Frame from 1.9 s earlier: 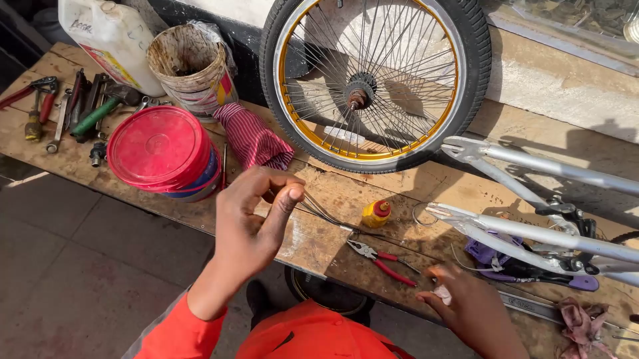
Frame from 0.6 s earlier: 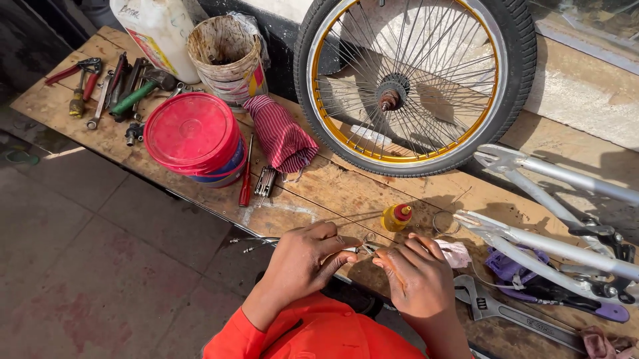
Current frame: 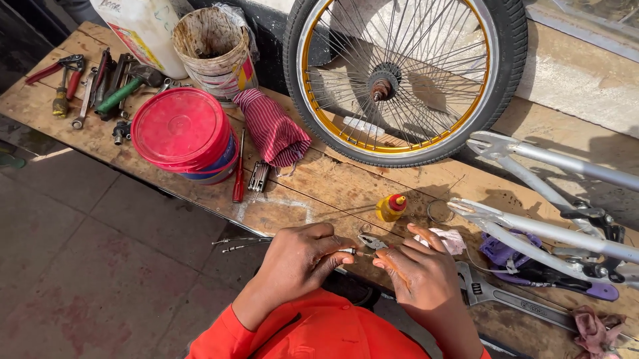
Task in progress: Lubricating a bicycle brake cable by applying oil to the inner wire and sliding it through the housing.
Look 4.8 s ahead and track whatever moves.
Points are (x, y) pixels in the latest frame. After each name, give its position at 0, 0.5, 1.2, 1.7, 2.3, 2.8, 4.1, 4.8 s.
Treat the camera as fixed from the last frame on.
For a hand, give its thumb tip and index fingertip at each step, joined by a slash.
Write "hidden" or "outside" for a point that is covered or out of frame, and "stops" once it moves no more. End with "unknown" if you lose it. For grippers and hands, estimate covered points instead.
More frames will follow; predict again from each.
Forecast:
black split brake cable: (324, 249) (309, 247) (315, 252) (310, 244) (321, 244) (323, 243) (315, 239) (332, 224)
left hand: (349, 256)/(361, 246) (332, 254)/(338, 242) (342, 261)/(349, 249) (332, 249)/(334, 245) (351, 248)/(361, 241) (361, 248)/(360, 239) (327, 246)/(326, 230) (309, 219)/(331, 224)
right hand: (381, 255)/(380, 260) (384, 258)/(382, 259) (376, 260)/(373, 258) (395, 267)/(398, 248) (396, 253)/(396, 256) (405, 252)/(413, 253) (418, 270)/(413, 264) (349, 245)/(348, 250)

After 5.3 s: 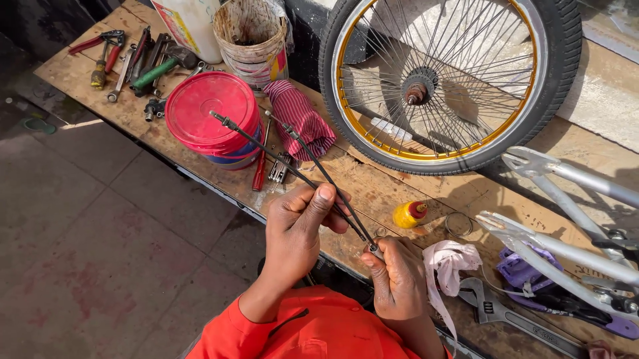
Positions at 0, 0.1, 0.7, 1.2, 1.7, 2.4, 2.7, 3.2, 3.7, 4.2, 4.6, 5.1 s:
black split brake cable: (357, 228) (359, 229) (347, 218) (296, 263) (375, 265) (297, 260) (285, 256) (291, 254) (284, 251) (297, 253) (292, 257) (292, 256)
yellow oil bottle with red cap: (408, 214) (408, 214) (408, 214) (408, 214) (408, 214) (408, 214) (408, 214) (412, 214) (426, 245) (489, 269) (473, 273) (468, 274)
left hand: (329, 188)/(348, 209) (327, 184)/(345, 201) (362, 222)/(385, 210) (402, 274)/(420, 244) (374, 268)/(392, 258) (362, 253)/(377, 243) (340, 244)/(357, 229) (345, 243)/(353, 234) (341, 235)/(350, 224) (366, 240)/(379, 228) stops
right hand: (371, 256)/(378, 255) (372, 256)/(376, 258) (381, 259)/(381, 238) (420, 256)/(420, 258) (425, 250)/(418, 254) (451, 239)/(434, 235) (413, 235)/(434, 225) (395, 217)/(417, 209) (405, 264)/(437, 232) (454, 286)/(533, 255) (450, 277)/(514, 263) (452, 274)/(509, 261)

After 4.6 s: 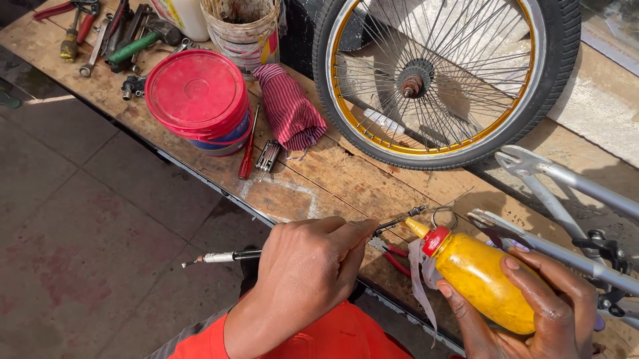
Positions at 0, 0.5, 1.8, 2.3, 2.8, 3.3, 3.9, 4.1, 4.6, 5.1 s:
black split brake cable: (280, 251) (280, 250) (282, 246) (341, 226) (344, 200) (355, 205) (372, 206) (367, 201) (368, 207) (357, 211)
yellow oil bottle with red cap: (479, 277) (478, 280) (474, 271) (482, 263) (412, 214) stops
left hand: (357, 238)/(373, 226) (359, 239)/(375, 223) (357, 236)/(374, 220) (366, 215)/(374, 209) (364, 173)/(382, 177) (377, 144)/(404, 154) (344, 120)/(372, 138) (335, 103)/(362, 124) (338, 122)/(367, 149) (322, 134)/(347, 165)
right hand: (441, 275)/(507, 262) (444, 272)/(503, 260) (441, 268)/(492, 257) (451, 276)/(511, 253) (396, 221)/(422, 211) (391, 237)/(434, 237) (371, 243)/(364, 254) (368, 246)/(367, 259) (368, 251)/(378, 267) (361, 251)/(361, 257)

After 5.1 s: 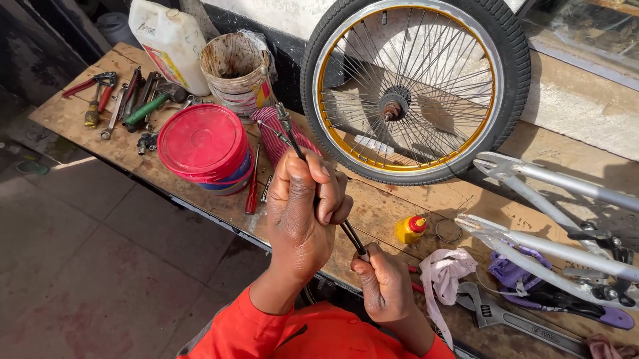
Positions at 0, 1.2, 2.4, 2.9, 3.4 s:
black split brake cable: (344, 224) (340, 224) (345, 227) (359, 243) (362, 256)
left hand: (298, 161)/(322, 183) (288, 158)/(313, 176) (328, 175)/(352, 186) (352, 204)/(369, 180) (365, 226)/(379, 199)
right hand: (359, 264)/(362, 270) (362, 269)/(365, 277) (364, 259)/(369, 277) (363, 271)/(354, 276) (365, 285)/(361, 273)

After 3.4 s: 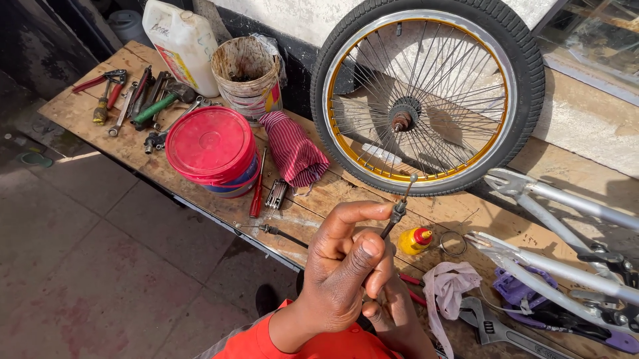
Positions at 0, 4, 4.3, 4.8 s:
black split brake cable: (367, 269) (328, 253) stops
yellow oil bottle with red cap: (414, 240) (555, 247) (560, 249) (561, 255)
left hand: (374, 242)/(389, 214) (373, 226)/(402, 205) stops
right hand: (368, 298)/(363, 285) (521, 286)/(564, 231) (535, 268)/(568, 220) (618, 227)/(605, 206)

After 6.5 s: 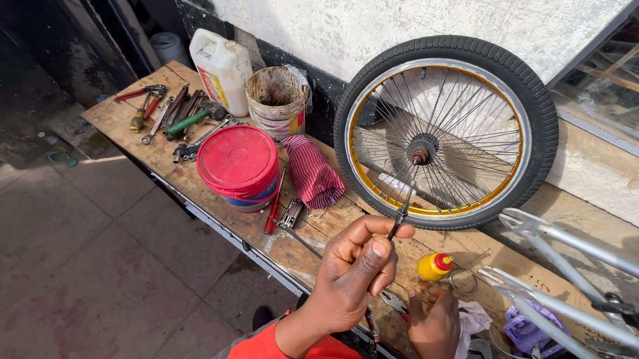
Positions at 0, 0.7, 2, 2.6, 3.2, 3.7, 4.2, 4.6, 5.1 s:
black split brake cable: (367, 289) (390, 288) (380, 282) (379, 277) (379, 255) (389, 252) (396, 257) (399, 246) (381, 248)
left hand: (385, 241)/(403, 230) (410, 240)/(432, 237) (394, 229)/(416, 224) (382, 215)/(404, 212) (348, 158)/(365, 153) (346, 140)/(364, 130) (376, 146)/(407, 138) (388, 153)/(412, 150) (371, 153)/(395, 148)
right hand: (414, 294)/(430, 292) (379, 315)/(374, 329) (376, 317)/(374, 331) (374, 314)/(375, 332) (389, 331)/(387, 349) (410, 358)/outside outside/(383, 314) (421, 295)/(452, 295) (419, 272)/(448, 263)

